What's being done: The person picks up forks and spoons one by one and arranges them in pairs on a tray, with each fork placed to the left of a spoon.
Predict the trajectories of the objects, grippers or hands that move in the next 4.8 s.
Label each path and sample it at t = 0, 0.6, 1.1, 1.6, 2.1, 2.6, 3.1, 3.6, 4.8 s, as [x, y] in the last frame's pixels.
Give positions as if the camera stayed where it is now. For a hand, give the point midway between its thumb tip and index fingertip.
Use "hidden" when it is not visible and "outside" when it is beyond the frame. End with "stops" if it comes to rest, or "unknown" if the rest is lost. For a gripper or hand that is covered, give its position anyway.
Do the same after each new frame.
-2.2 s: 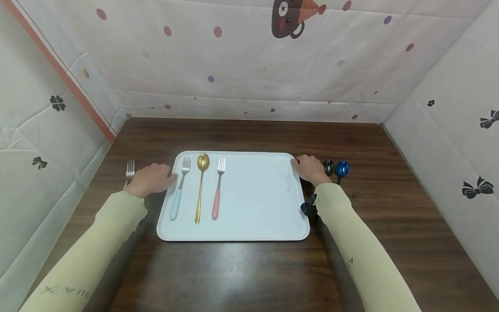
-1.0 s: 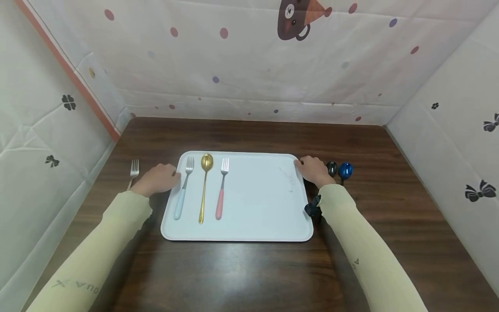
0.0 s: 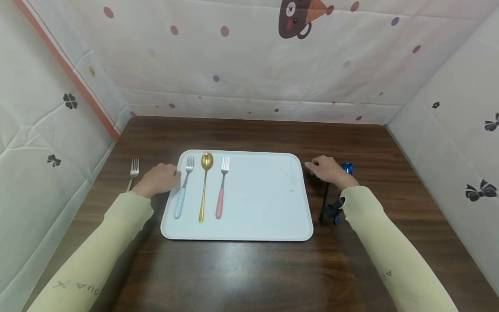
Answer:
black spoon: [325, 193] [325, 193] [325, 193] [326, 191] [325, 191] [323, 189] [312, 188] [298, 189] [275, 190]
right hand: [312, 169] [332, 179] [334, 183] [332, 183] [330, 183] [328, 180] [315, 179] [301, 179] [278, 180]

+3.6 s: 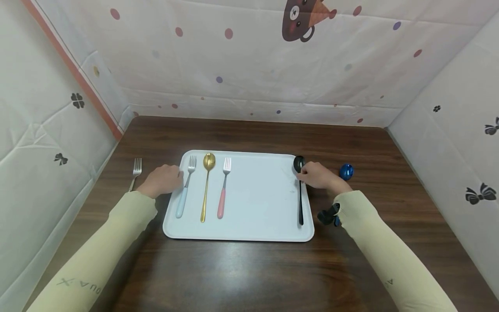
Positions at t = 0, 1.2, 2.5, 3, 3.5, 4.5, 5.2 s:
black spoon: [300, 190] [277, 191] [257, 190] [251, 190] stops
right hand: [302, 181] [279, 181] [260, 180] [254, 181] [251, 182] [251, 181] [259, 177]

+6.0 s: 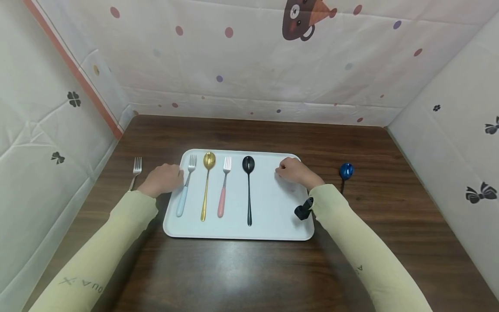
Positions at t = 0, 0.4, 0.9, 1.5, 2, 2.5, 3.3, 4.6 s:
left hand: [179, 176] [179, 176] [179, 177] [178, 177] [178, 176] [173, 175] [132, 181] [128, 191]
right hand: [281, 173] [292, 172] [307, 171] stops

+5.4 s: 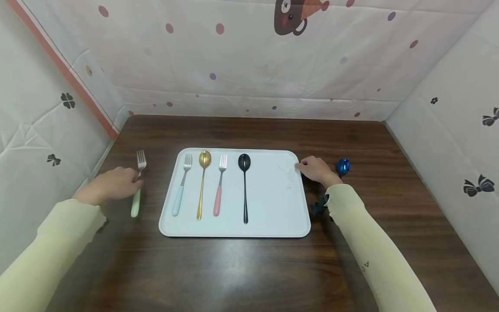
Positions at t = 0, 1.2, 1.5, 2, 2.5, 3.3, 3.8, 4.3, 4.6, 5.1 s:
green-handled fork: [139, 184] [165, 183] [171, 182] [177, 181] [186, 180] [207, 180] [222, 179] [227, 181] [230, 182] [238, 182]
left hand: [136, 187] [159, 184] [165, 184] [172, 183] [181, 181] [202, 180] [214, 181] [221, 182] [226, 183] [233, 182]

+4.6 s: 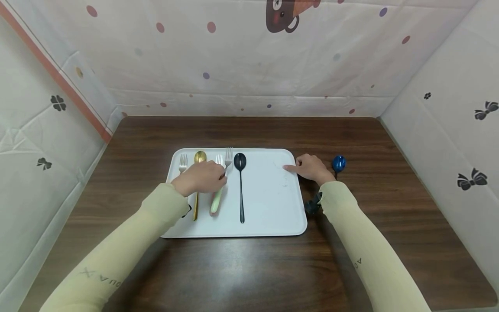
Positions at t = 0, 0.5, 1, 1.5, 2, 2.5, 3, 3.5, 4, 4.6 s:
green-handled fork: [222, 181] [229, 181] [240, 182] [247, 184] [253, 185] [257, 186] [259, 187] stops
left hand: [221, 182] [228, 182] [239, 183] [247, 185] [254, 185] [258, 186] [260, 188] [262, 190] [263, 191] [264, 187]

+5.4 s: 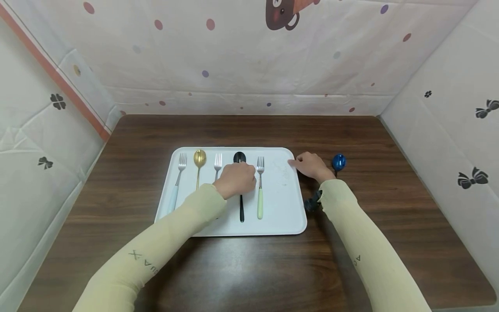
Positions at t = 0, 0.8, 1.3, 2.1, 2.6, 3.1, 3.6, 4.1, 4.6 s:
left hand: [251, 180] [222, 176] [200, 173] [170, 173] [167, 172] [169, 172] stops
right hand: [297, 167] [295, 167] [295, 167] [296, 167] [296, 167] [296, 167] [296, 168] [298, 169] [308, 170]

